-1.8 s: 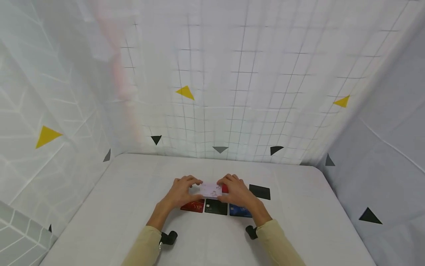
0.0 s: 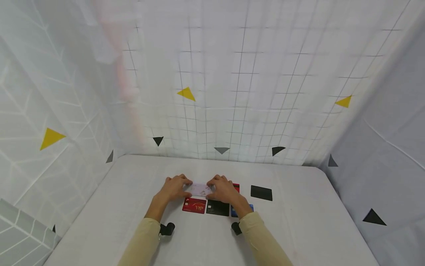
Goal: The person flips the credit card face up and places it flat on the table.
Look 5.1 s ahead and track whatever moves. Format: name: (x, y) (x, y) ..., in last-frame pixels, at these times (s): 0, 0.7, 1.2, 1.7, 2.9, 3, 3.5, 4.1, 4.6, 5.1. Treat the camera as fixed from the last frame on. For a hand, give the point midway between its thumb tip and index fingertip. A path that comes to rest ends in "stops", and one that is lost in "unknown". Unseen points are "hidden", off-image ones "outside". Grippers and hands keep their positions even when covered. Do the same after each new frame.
left hand: (196, 190) (196, 190) (206, 185) (222, 187) (225, 189) (225, 188) (225, 186) (226, 186) (224, 188) (225, 191)
right hand: (211, 191) (210, 191) (220, 185) (233, 185) (241, 191) (241, 190) (241, 189) stops

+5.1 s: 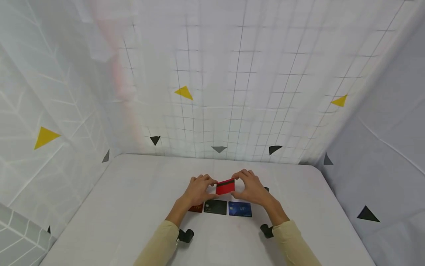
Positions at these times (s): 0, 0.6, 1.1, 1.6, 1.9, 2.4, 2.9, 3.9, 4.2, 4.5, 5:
right hand: (236, 187) (229, 184) (228, 185) (228, 188) (228, 188) (228, 188) (229, 188) (229, 190) stops

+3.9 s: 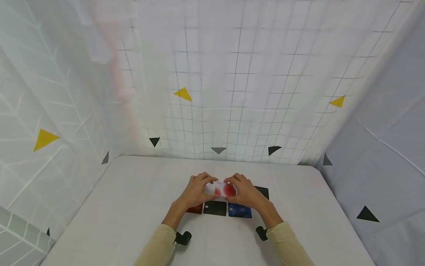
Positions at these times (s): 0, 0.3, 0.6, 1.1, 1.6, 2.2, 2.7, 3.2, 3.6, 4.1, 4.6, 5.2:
left hand: (223, 189) (220, 189) (219, 189) (217, 191) (217, 191) (217, 191) (217, 192) (219, 192) (230, 191) (246, 192) (255, 192) (255, 193)
right hand: (229, 191) (230, 192) (231, 193) (229, 193) (229, 194) (229, 195) (229, 195) (231, 191) (243, 189) (261, 191) (270, 196) (270, 197)

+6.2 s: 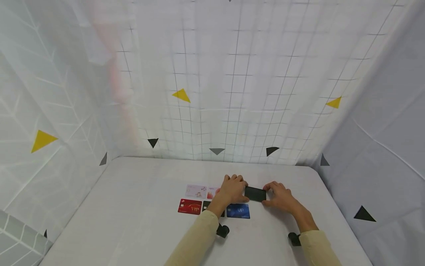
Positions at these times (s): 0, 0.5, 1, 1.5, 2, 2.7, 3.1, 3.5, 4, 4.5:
black card with white VIP lettering: (256, 194) (253, 192) (248, 190) (242, 190) (236, 190) (232, 190) (232, 191) (234, 189) (237, 188) (241, 191)
left hand: (253, 193) (250, 192) (245, 191) (238, 192) (234, 193) (237, 198) (237, 198) (237, 197) (234, 191) (236, 190)
right hand: (267, 197) (264, 194) (260, 192) (254, 192) (246, 190) (236, 190) (236, 190) (237, 189) (237, 188) (241, 192)

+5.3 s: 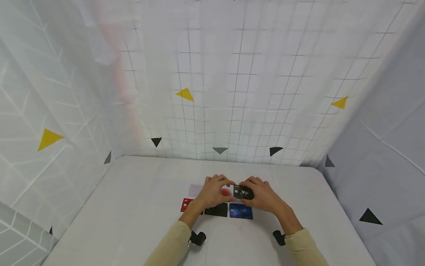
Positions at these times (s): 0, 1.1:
right hand: (245, 194) (254, 198)

